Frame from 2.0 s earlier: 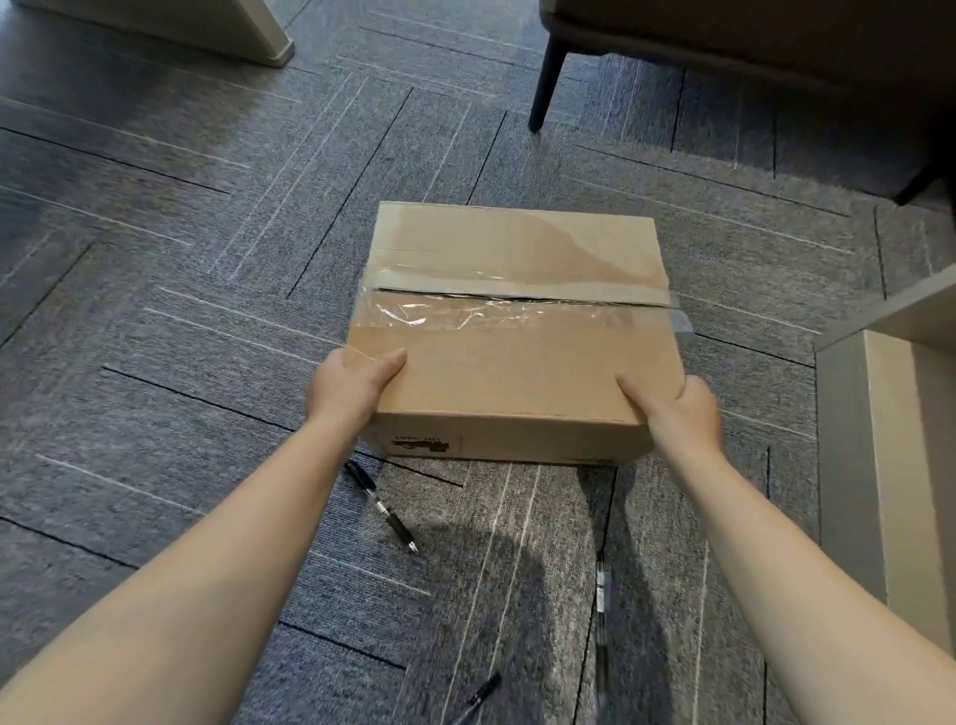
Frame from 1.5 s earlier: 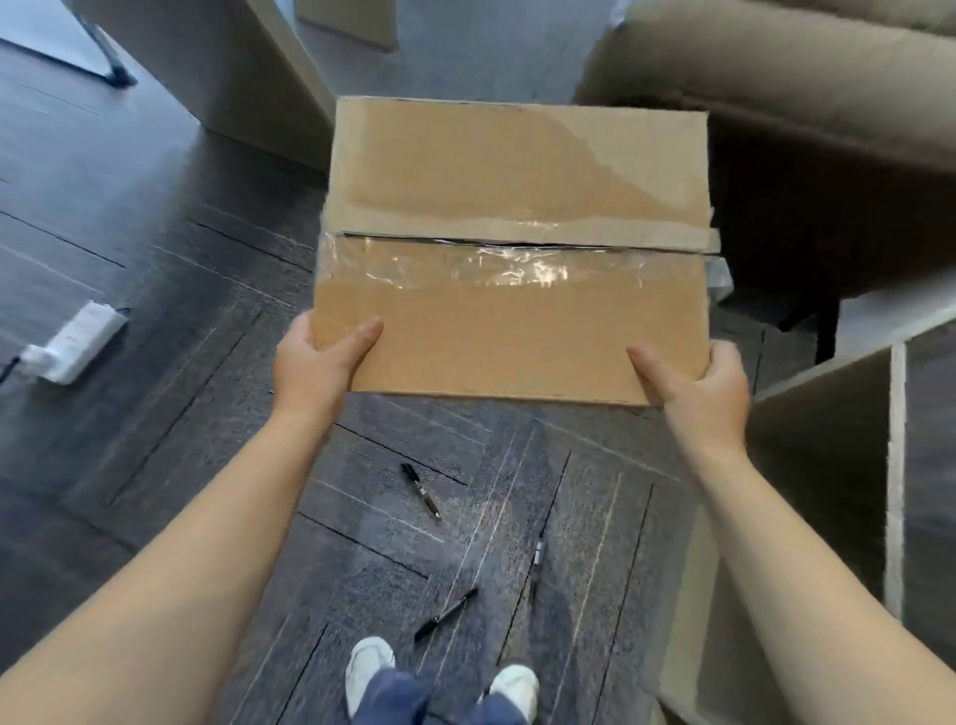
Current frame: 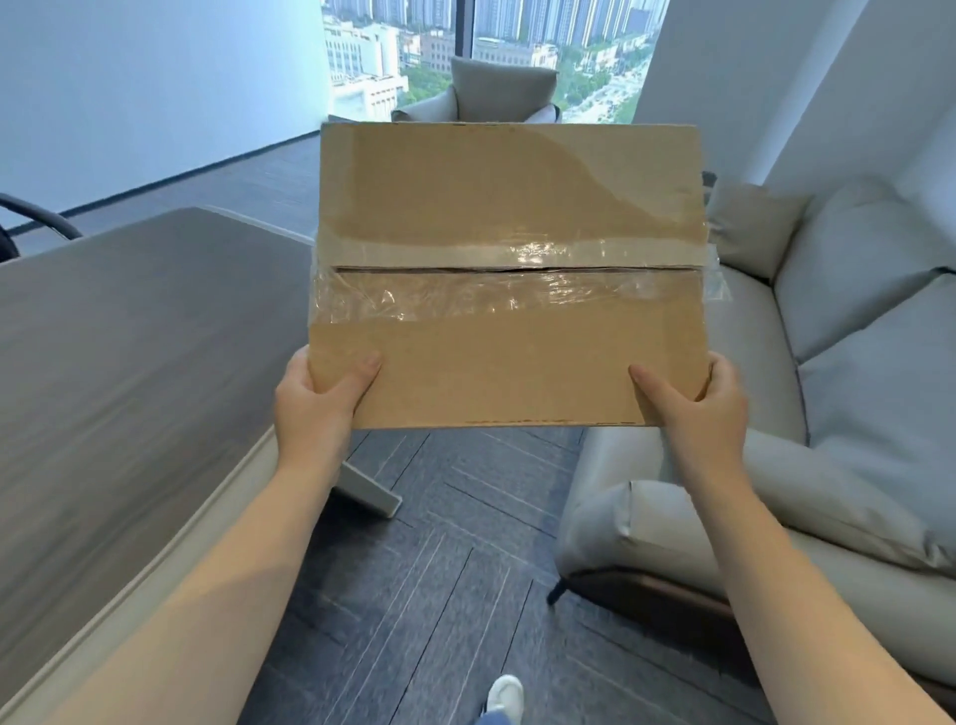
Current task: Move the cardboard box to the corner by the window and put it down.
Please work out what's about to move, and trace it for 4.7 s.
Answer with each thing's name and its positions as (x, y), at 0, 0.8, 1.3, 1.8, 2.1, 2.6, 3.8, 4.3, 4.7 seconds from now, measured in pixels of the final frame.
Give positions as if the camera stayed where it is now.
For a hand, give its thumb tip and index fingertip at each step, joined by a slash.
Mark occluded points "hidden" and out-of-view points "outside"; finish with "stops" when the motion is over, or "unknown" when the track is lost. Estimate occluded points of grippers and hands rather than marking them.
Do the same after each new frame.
taped cardboard box: (509, 277) (474, 95) (424, 68) (335, 58) (272, 52) (181, 34) outside outside outside
left hand: (377, 348)/(349, 332) (408, 141)/(395, 137) (383, 113)/(372, 112) (314, 105)/(308, 103) (255, 99)/(250, 94) (165, 76)/(151, 77) (121, 15)/(113, 11) (161, 3)/(155, 0) outside
right hand: (636, 362)/(675, 346) (540, 140)/(560, 134) (480, 99)/(490, 94) (385, 88)/(391, 82) (325, 81)/(329, 78) (238, 63)/(242, 61) (198, 24)/(208, 23) (221, 9)/(232, 8) (238, 4)/(246, 4)

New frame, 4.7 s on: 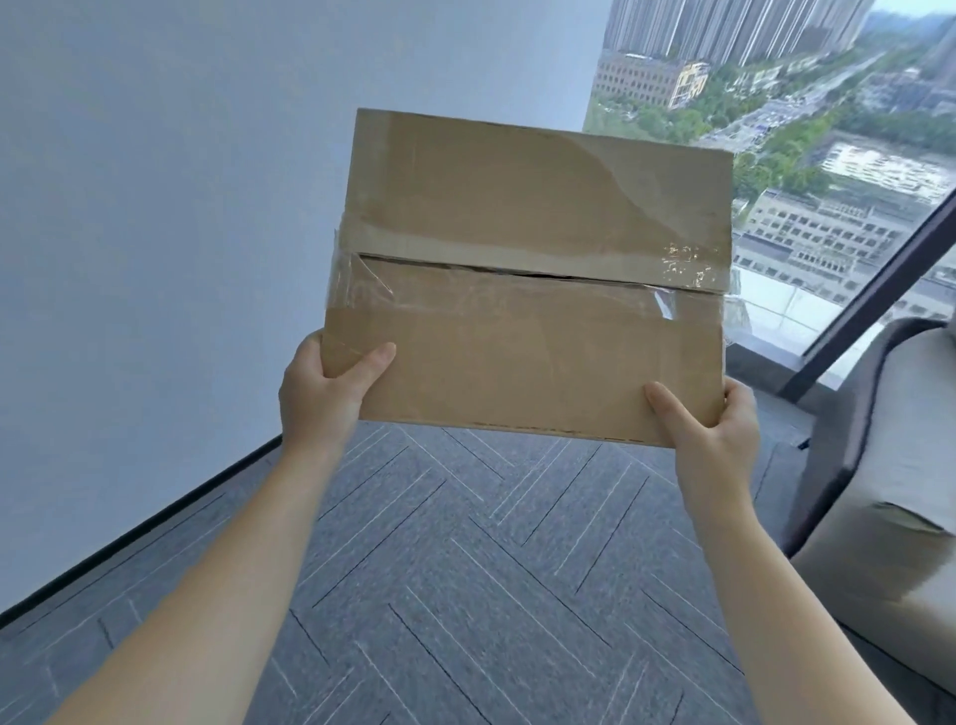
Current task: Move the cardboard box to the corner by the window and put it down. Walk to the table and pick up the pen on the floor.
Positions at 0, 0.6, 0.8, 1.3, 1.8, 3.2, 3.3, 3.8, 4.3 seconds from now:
taped cardboard box: (532, 278) (588, 144) (589, 140) (586, 161) (580, 213) (573, 272) stops
left hand: (393, 337)/(366, 329) (525, 167)/(513, 162) (534, 159)/(526, 153) (545, 167)/(540, 166) (550, 215)/(546, 213) (564, 244)/(563, 243) (572, 228)/(572, 227) (626, 157)/(632, 158) (649, 163)/(665, 167)
right hand: (650, 382)/(689, 369) (640, 193)/(661, 193) (634, 181)/(652, 183) (610, 186)/(626, 191) (597, 233)/(608, 240) (593, 257)/(601, 261) (599, 239)/(606, 243) (646, 167)/(656, 171) (642, 169)/(654, 177)

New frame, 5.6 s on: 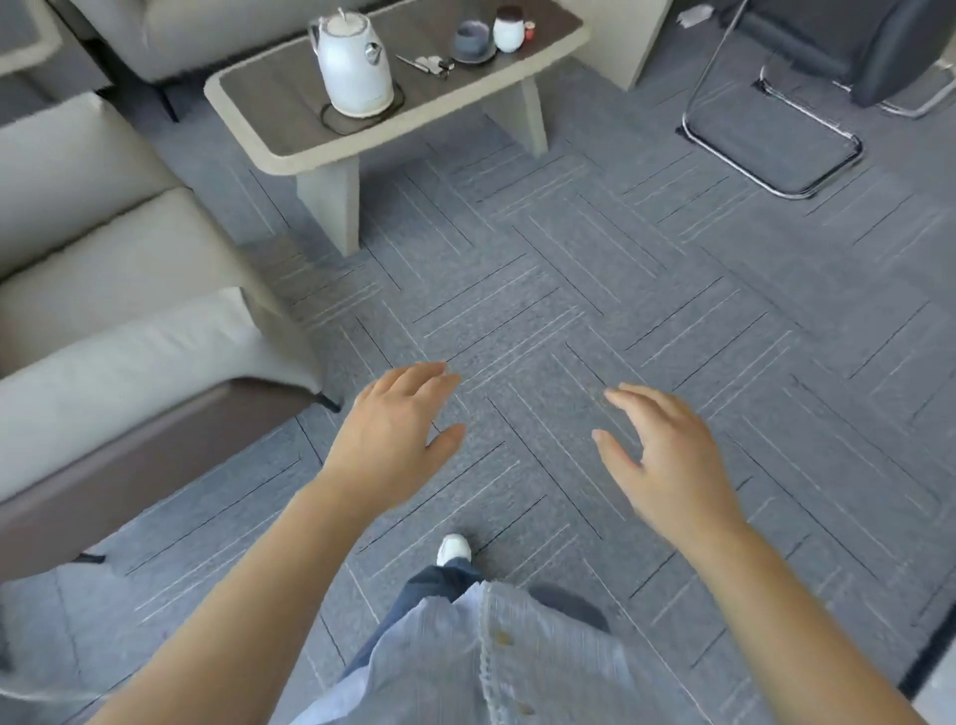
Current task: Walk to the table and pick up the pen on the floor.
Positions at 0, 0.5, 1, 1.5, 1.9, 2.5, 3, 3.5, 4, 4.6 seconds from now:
left hand: (460, 426)/(451, 377) (589, 161)/(578, 140) (619, 50)/(611, 38) outside outside outside outside outside outside outside
right hand: (596, 427)/(600, 386) (685, 177)/(690, 176) (700, 11)/(702, 6) outside outside outside outside outside outside outside

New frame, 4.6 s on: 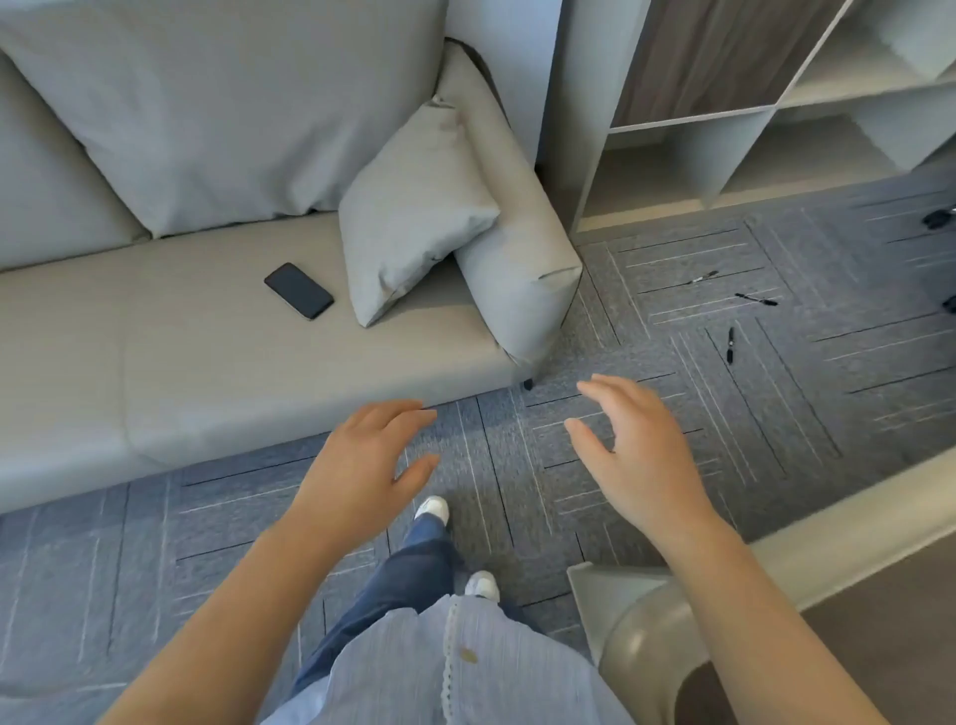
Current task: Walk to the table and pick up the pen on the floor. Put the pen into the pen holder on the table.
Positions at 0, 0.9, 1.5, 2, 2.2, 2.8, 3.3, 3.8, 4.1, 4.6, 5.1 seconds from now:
black click pen with silver tip: (730, 345) (730, 345) (730, 345) (730, 345) (730, 345) (745, 320) (768, 317) (786, 325) (858, 277) outside outside
clear pen with grey cap: (702, 278) (702, 278) (702, 278) (702, 278) (702, 278) (702, 278) (734, 279) (755, 290) (826, 244) outside outside
black capped pen: (756, 299) (756, 299) (756, 299) (756, 299) (756, 299) (756, 299) (756, 299) (765, 297) (836, 250) outside outside
left hand: (440, 455)/(428, 417) (779, 158)/(761, 163) (832, 133)/(826, 129) (759, 238)/(756, 232) (721, 279)/(721, 271) (710, 287)/(703, 275) (733, 282)/(732, 280) (755, 298)/(753, 295) (820, 251)/(822, 250) outside outside
right hand: (569, 413)/(573, 371) (834, 239)/(847, 235) (918, 174)/(925, 174) (781, 284)/(791, 285) (739, 324)/(750, 326) (741, 319)/(745, 321) (764, 316)/(768, 316) (782, 324)/(785, 324) (850, 277)/(857, 272) outside outside

